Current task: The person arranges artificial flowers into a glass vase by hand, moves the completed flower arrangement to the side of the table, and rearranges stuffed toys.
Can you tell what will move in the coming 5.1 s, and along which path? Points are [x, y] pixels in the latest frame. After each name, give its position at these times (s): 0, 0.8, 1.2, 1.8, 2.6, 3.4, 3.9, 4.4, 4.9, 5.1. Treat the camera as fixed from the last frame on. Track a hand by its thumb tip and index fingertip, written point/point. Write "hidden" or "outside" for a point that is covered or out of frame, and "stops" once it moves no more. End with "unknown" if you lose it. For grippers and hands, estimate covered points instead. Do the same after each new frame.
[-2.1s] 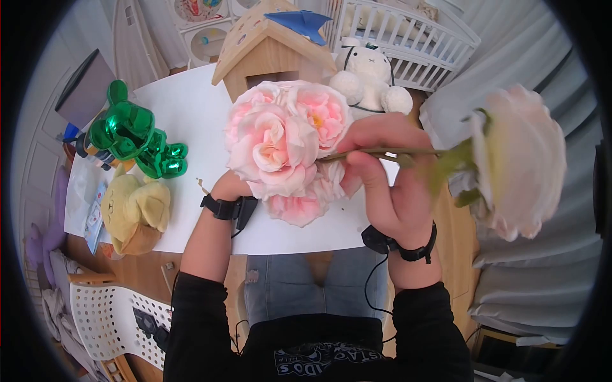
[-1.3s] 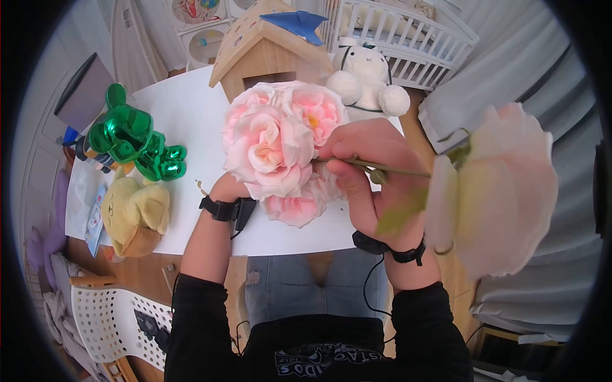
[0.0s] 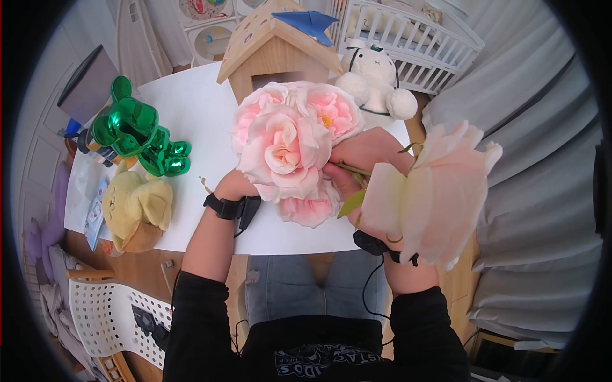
pink rose with yellow center: [435, 196] [419, 169] [422, 151] [450, 169] [470, 197] [440, 212] [426, 215] [449, 225] [374, 82] [399, 49]
glass vase of pink roses: [296, 153] [298, 149] [297, 150] [302, 147] [341, 152] [341, 152] [333, 139] [329, 139] [289, 147] [285, 143]
left hand: [278, 190]/[287, 147] [292, 188]/[291, 140] [284, 180]/[284, 143] [284, 186]/[289, 149] [341, 212]/[351, 153] [295, 175]/[295, 153] [309, 169]/[304, 132] [298, 158]/[298, 126] [305, 175]/[287, 149] [302, 182]/[288, 158]
right hand: [328, 167]/[333, 154] [343, 166]/[344, 150] [352, 157]/[353, 128] [354, 146]/[360, 130] [427, 184]/[421, 180] [397, 209]/[393, 209] [382, 213]/[376, 217] [396, 219]/[390, 221] [316, 132]/[298, 104] [324, 124]/[311, 96]

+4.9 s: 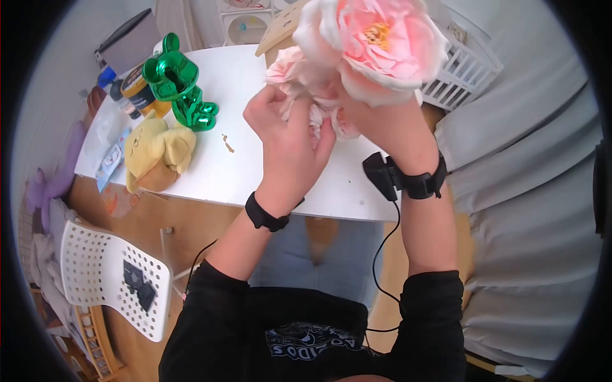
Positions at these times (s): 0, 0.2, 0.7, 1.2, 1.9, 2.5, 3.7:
pink rose with yellow center: [373, 46] [391, 29] [311, 52] [314, 80] [297, 66] [306, 81] [302, 91]
glass vase of pink roses: [311, 95] [309, 92] [277, 101] [282, 98] [287, 99] [286, 99] [307, 95]
left hand: [319, 124]/[309, 98] [316, 128]/[309, 103] [307, 137]/[303, 114] [308, 143]/[313, 116] [310, 145]/[317, 118] [310, 144]/[312, 120] [297, 134]/[298, 109]
right hand: [333, 73]/[324, 54] [339, 75]/[333, 56] [314, 78]/[305, 65] [304, 92]/[297, 66] [304, 84]/[309, 45] [316, 100]/[308, 76] [349, 102]/[345, 66]

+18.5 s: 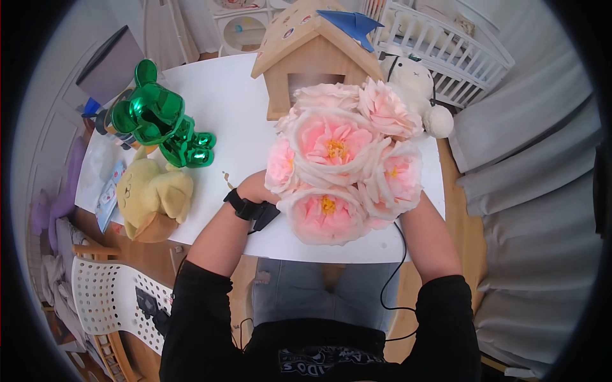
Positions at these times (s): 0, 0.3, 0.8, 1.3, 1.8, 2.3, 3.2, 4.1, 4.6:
pink rose with yellow center: [335, 147] [335, 150] [333, 149] [346, 147] [346, 147] [354, 149] [348, 154] hidden hidden
pink rose with tight petals: hidden hidden [529, 107] [487, 167] [481, 191] [457, 179] [433, 172] [378, 183] [385, 191]
glass vase of pink roses: [344, 162] [345, 163] [343, 161] [339, 156] [348, 193] [365, 180] [366, 172] [355, 171] [365, 179]
right hand: [348, 147]/[343, 129] [360, 148]/[356, 129] [484, 136]/[485, 124] [391, 198]/[411, 165] [400, 195]/[411, 169] [405, 190]/[419, 148] [401, 179]/[458, 144] [381, 205]/[382, 169] [460, 211]/[473, 191]

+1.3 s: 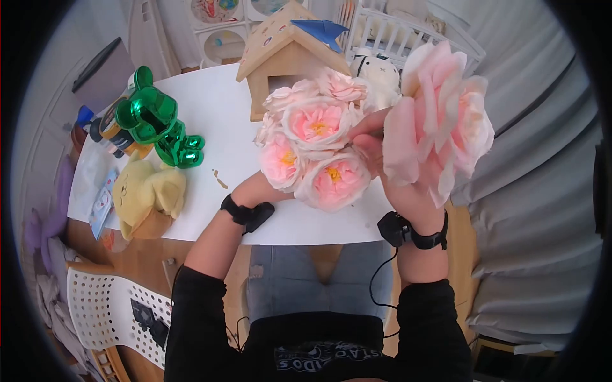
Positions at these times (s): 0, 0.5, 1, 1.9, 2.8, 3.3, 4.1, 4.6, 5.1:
pink rose with yellow center: [318, 122] [318, 122] [324, 123] [320, 129] hidden hidden [287, 113] hidden hidden
pink rose with tight petals: [438, 122] [439, 147] [413, 135] [389, 130] [344, 142] [351, 148] [311, 152] hidden hidden
glass vase of pink roses: [316, 141] [319, 145] [333, 141] [334, 136] [325, 137] [333, 141] [320, 136] [315, 121] [309, 129]
left hand: [311, 194]/[322, 157] [272, 207]/[287, 188] [325, 165]/[330, 127] [326, 155]/[323, 137] [322, 171]/[314, 128] [321, 171]/[302, 122] [326, 189]/[327, 164] [319, 177]/[316, 154] [303, 177]/[309, 152]
right hand: [359, 160]/[373, 131] [368, 160]/[375, 136] [370, 150]/[375, 113] [366, 142]/[405, 104] [351, 163]/[346, 130] [419, 159]/[428, 142] [338, 175]/[323, 143] [339, 176]/[328, 144] [334, 170]/[322, 142]

